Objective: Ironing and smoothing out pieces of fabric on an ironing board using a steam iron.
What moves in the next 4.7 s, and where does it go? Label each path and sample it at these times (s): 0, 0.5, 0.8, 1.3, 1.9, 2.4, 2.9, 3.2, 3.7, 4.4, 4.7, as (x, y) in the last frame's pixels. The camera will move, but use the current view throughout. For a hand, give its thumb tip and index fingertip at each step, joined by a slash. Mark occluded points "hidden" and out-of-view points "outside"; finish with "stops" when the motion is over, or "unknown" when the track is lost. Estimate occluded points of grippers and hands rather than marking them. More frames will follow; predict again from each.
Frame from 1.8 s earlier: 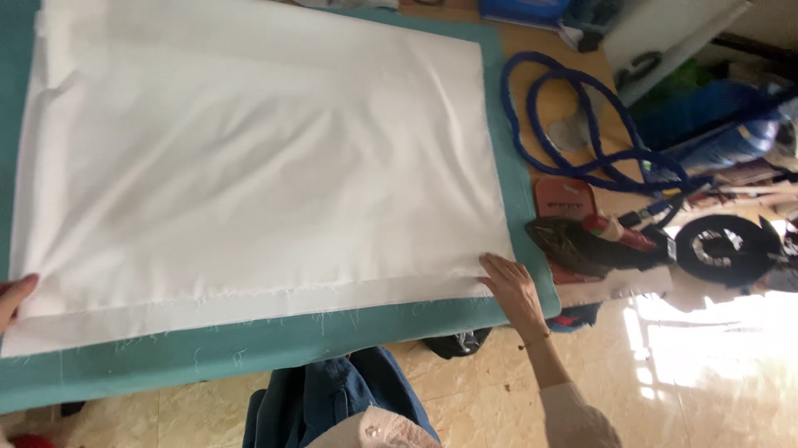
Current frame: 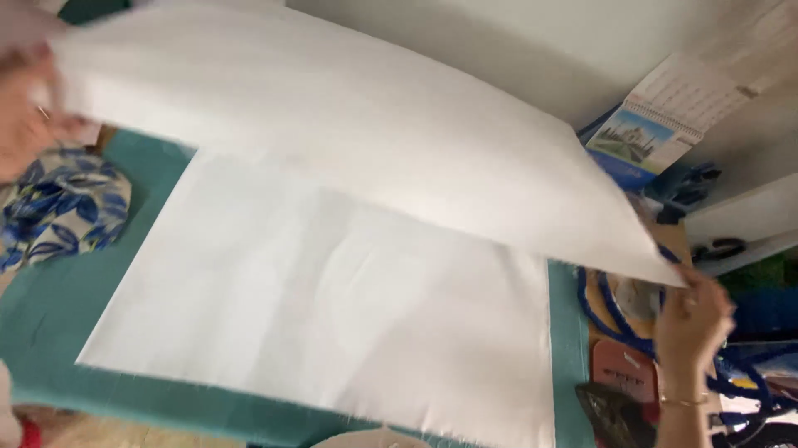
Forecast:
large white fabric sheet: (362, 131) (388, 168) (410, 169) (372, 154) (383, 155) (397, 167) (373, 153) (364, 192) (359, 200) (351, 217) (348, 234)
left hand: (79, 120)/(95, 92) (218, 150)/(219, 150) (316, 60)/(317, 63) (286, 57)/(285, 66) (315, 123)/(314, 128) (311, 138)/(308, 145) (220, 188)/(224, 180) (143, 273)/(146, 279) (167, 266)/(158, 271) (122, 261)/(113, 268) (121, 301)/(111, 308)
right hand: (681, 282)/(676, 273) (577, 251)/(581, 251) (304, 331)/(295, 298) (176, 287)/(172, 269) (324, 200)/(327, 193) (349, 204)/(349, 206) outside (508, 360)/(523, 346) (560, 325)/(561, 328) (559, 370)/(559, 375) (541, 398)/(542, 409)

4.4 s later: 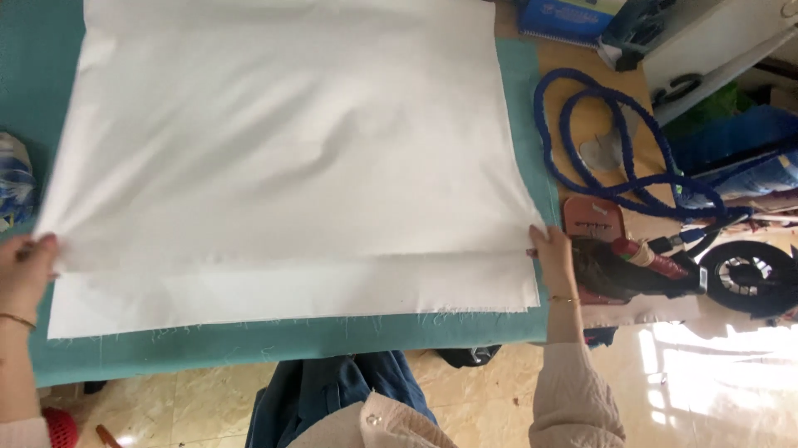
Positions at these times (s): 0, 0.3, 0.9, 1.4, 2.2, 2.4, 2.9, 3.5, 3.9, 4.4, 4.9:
large white fabric sheet: (293, 124) (297, 145) (300, 147) stops
left hand: (54, 227)/(48, 237) (74, 268)/(68, 278) (63, 293)/(51, 292) (311, 219)/(311, 187) (343, 216)/(326, 183) (345, 215)/(329, 184) (432, 229)/(416, 194) (446, 225)/(436, 191) stops
right hand: (533, 227)/(533, 232) (520, 256)/(522, 266) (519, 278)/(531, 276) (308, 233)/(309, 196) (351, 188)/(356, 181) (356, 180)/(361, 183) (536, 327)/(543, 302) (453, 252)/(463, 212) (514, 188)/(552, 167) (476, 210)/(490, 181) (478, 220)/(492, 189)

